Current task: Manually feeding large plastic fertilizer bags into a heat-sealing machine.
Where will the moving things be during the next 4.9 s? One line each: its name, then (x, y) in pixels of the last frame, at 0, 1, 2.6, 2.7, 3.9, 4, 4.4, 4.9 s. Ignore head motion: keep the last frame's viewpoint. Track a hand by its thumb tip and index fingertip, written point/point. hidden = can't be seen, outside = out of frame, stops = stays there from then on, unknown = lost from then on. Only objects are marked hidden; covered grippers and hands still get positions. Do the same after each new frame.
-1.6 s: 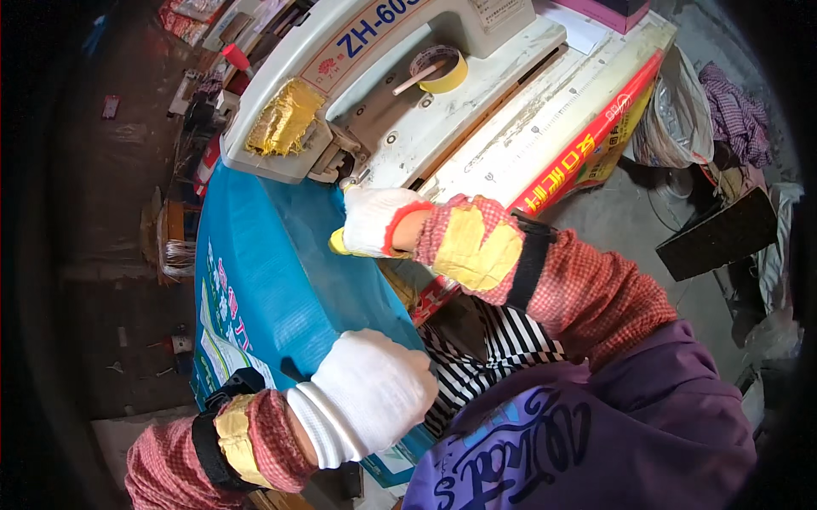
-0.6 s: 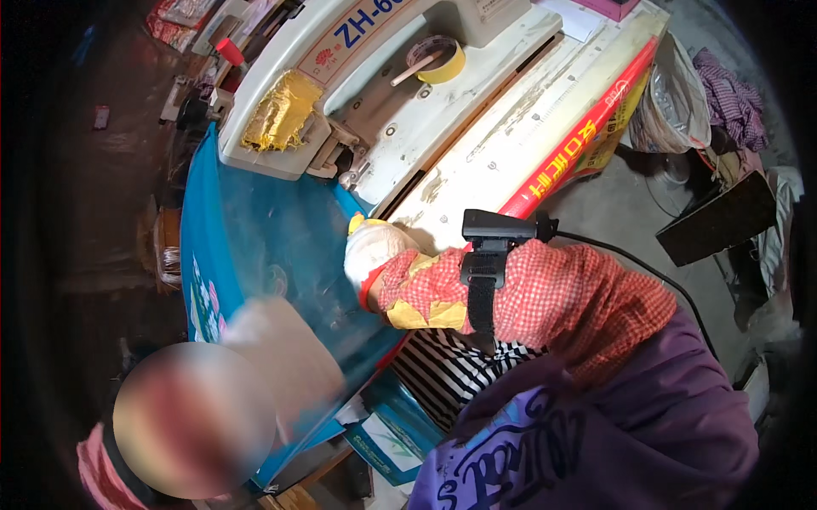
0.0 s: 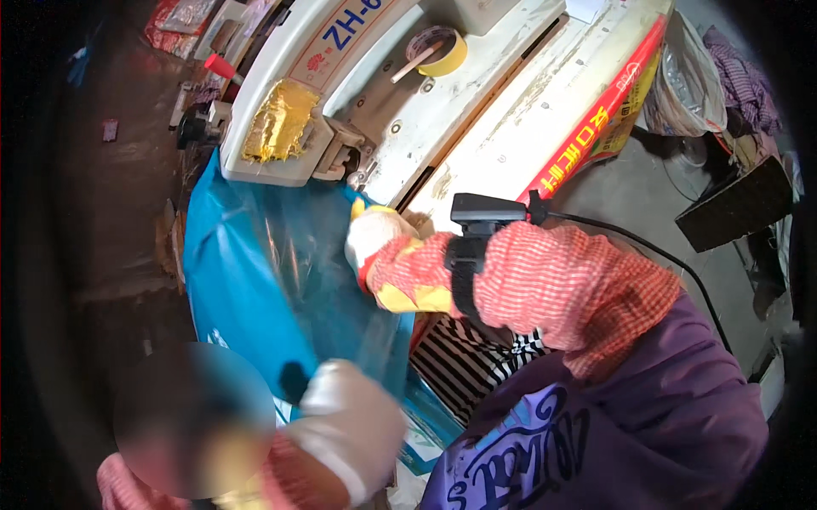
teal fertilizer bag with clear liner: (268, 293) (275, 291) (264, 299) (263, 301) (268, 306) (267, 309) (271, 315) (264, 319)
left hand: (359, 427)/(351, 426) (443, 403)/(426, 401) (356, 269)/(342, 250) (359, 271)/(346, 245) (353, 275)/(357, 248) (327, 267)/(329, 246) (371, 258)/(371, 233) (386, 301)/(391, 273)
right hand: (374, 221)/(361, 225) (391, 236)/(375, 244) (393, 266)/(407, 252) (391, 268)/(405, 258) (394, 286)/(411, 277) (399, 283)/(415, 273) (389, 231)/(388, 252) (381, 254)/(393, 261)

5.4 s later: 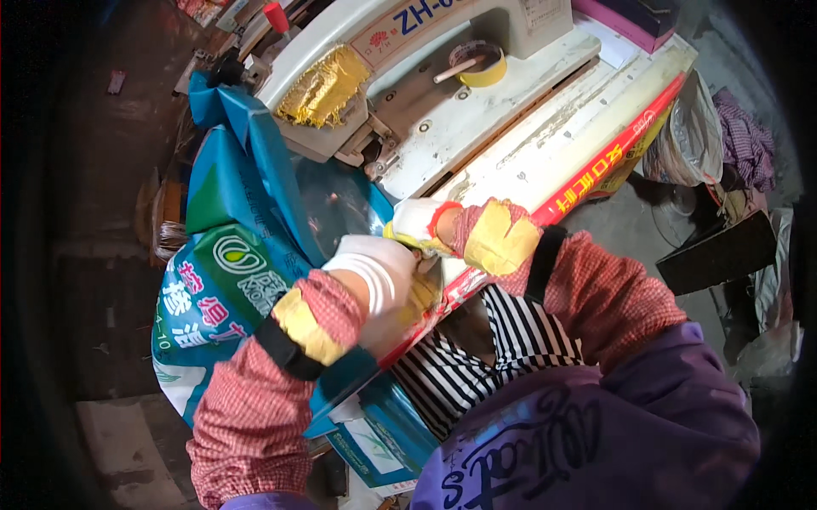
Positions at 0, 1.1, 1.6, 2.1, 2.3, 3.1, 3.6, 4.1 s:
teal fertilizer bag with clear liner: (236, 261) (157, 371) (178, 265) (232, 338) (252, 336) (279, 391) (252, 432) (273, 447)
left hand: (404, 289)/(386, 290) (218, 425)/(181, 408) (119, 375)/(113, 367) (269, 431)/(252, 421) (253, 437)/(248, 429) (274, 292)/(265, 282) (339, 363)/(312, 331) (375, 491)/(363, 484)
right hand: (402, 252)/(404, 244) (285, 311)/(285, 293) (338, 235)/(335, 191) (388, 243)/(379, 236) (404, 380)/(389, 378) (355, 317)/(357, 300) (323, 384)/(312, 381) (345, 404)/(334, 399)

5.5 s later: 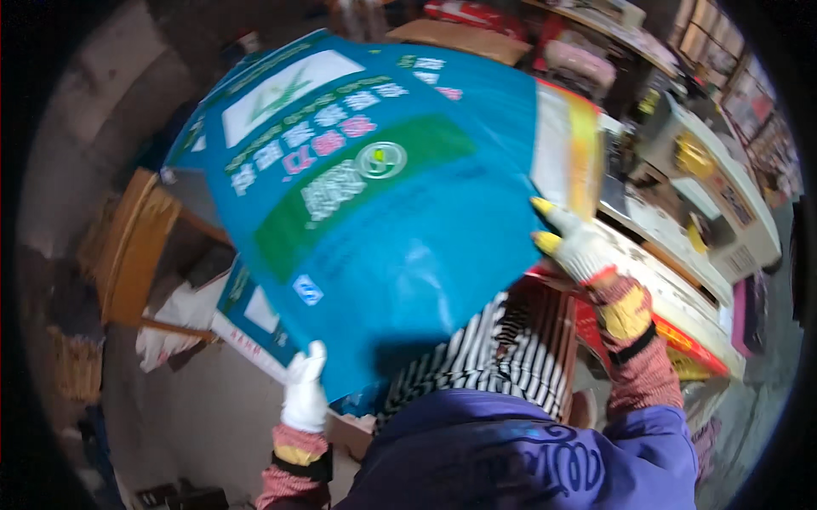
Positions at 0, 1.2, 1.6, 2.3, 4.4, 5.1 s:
teal fertilizer bag with clear liner: (351, 191) (307, 315) (325, 306) (396, 349) stops
teal fertilizer bag with clear liner: (466, 96) (466, 96) (466, 96) (411, 125) (364, 146) (350, 181)
left hand: (317, 347)/(331, 354) (343, 421)/(336, 415) (327, 369)/(315, 361) (531, 220)/(527, 210) (214, 143)/(215, 110) (584, 136)/(618, 111)
right hand: (543, 237)/(542, 204) (400, 255)/(404, 259) (420, 254)/(412, 252) (537, 281)/(525, 273) (515, 104)/(505, 99) (476, 105)/(477, 86)

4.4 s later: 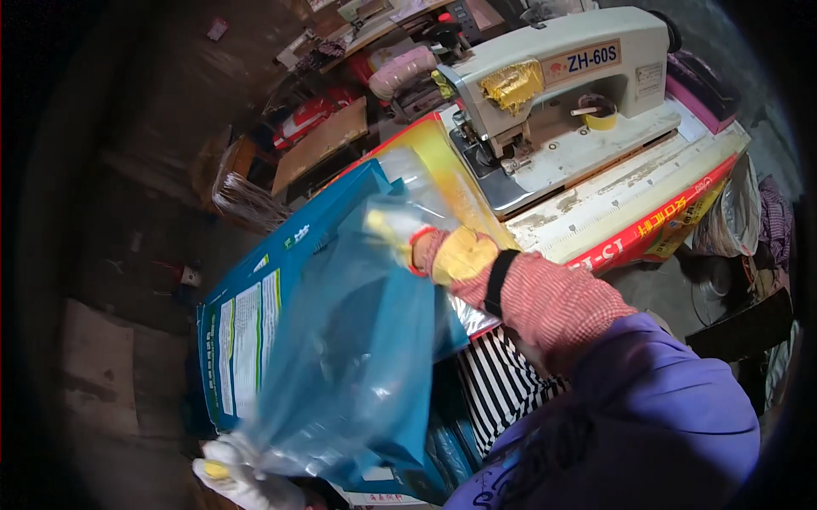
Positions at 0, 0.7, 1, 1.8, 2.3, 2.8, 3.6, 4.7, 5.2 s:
teal fertilizer bag with clear liner: (319, 338) (328, 362) (311, 376) (297, 322) (348, 317) (351, 333) (364, 380) (411, 341) (362, 284)
left hand: (237, 461)/(221, 444) (401, 250)/(397, 204) (401, 228)/(403, 222) (326, 75)/(319, 72) (367, 66)/(361, 69) (383, 75)/(376, 77) (414, 127)/(408, 128) (468, 173)/(468, 175) (412, 93)/(407, 86)
right hand: (370, 216)/(363, 216) (340, 270)/(328, 251) (334, 348)/(328, 309) (390, 362)/(410, 362) (551, 332)/(547, 324) (528, 259)/(520, 235) (490, 287)/(476, 273) (591, 316)/(585, 307) (495, 199)/(499, 202)

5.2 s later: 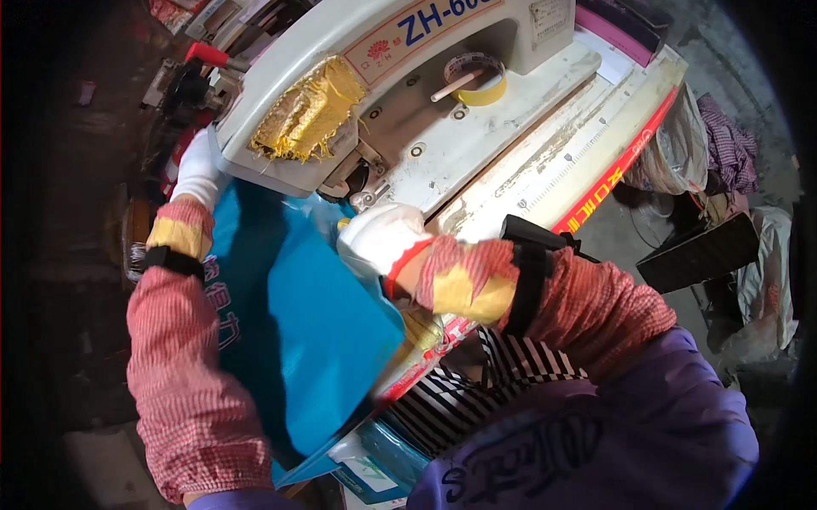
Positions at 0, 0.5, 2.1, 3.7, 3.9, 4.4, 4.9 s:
teal fertilizer bag with clear liner: (287, 325) (304, 249) (308, 330) (272, 327) (254, 278) (276, 282) (245, 259)
left hand: (232, 139)/(228, 129) (471, 312)/(457, 247) (460, 470)/(441, 469) (433, 474)/(421, 475) (409, 397)/(376, 386) (346, 480)/(312, 467) (485, 395)/(480, 367)
right hand: (360, 242)/(367, 240) (425, 209)/(414, 195) (385, 285)/(387, 248) (349, 244)/(357, 258) (359, 236)/(358, 255) (379, 257)/(374, 275) (354, 202)/(360, 195)

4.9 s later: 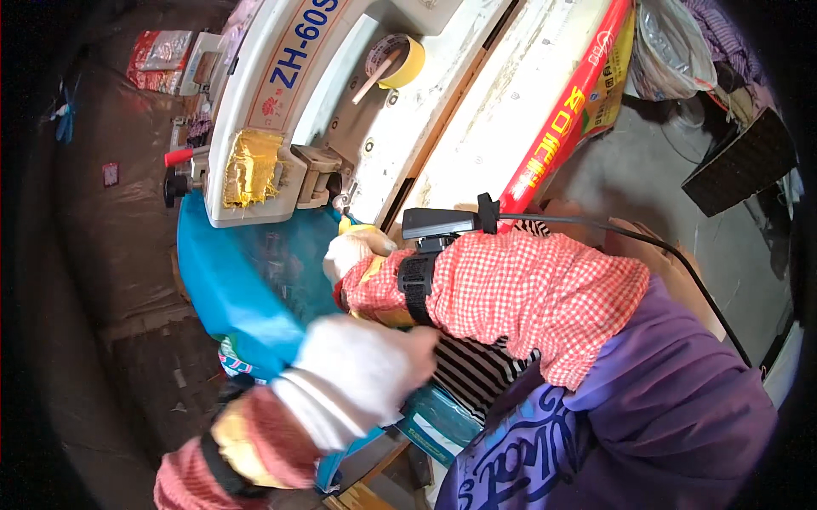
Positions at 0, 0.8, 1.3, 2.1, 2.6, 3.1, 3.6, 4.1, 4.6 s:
teal fertilizer bag with clear liner: (255, 287) (246, 305) (232, 341) (215, 333) (285, 375) (335, 413) (343, 402) (342, 408) (357, 409)
left hand: (424, 361)/(421, 336) (362, 263)/(359, 258) (293, 416)/(288, 414) (242, 377)/(241, 372) (302, 457)/(276, 454) (332, 460)/(328, 456) (321, 465)/(320, 458) (420, 477)/(411, 468) (401, 491)/(406, 486)
right hand: (349, 207)/(351, 201) (348, 238)/(340, 238) (331, 251)/(323, 243) (285, 314)/(247, 261) (367, 340)/(360, 319) (242, 373)/(220, 382) (351, 311)/(340, 286) (363, 275)/(363, 262) (394, 371)/(371, 370)

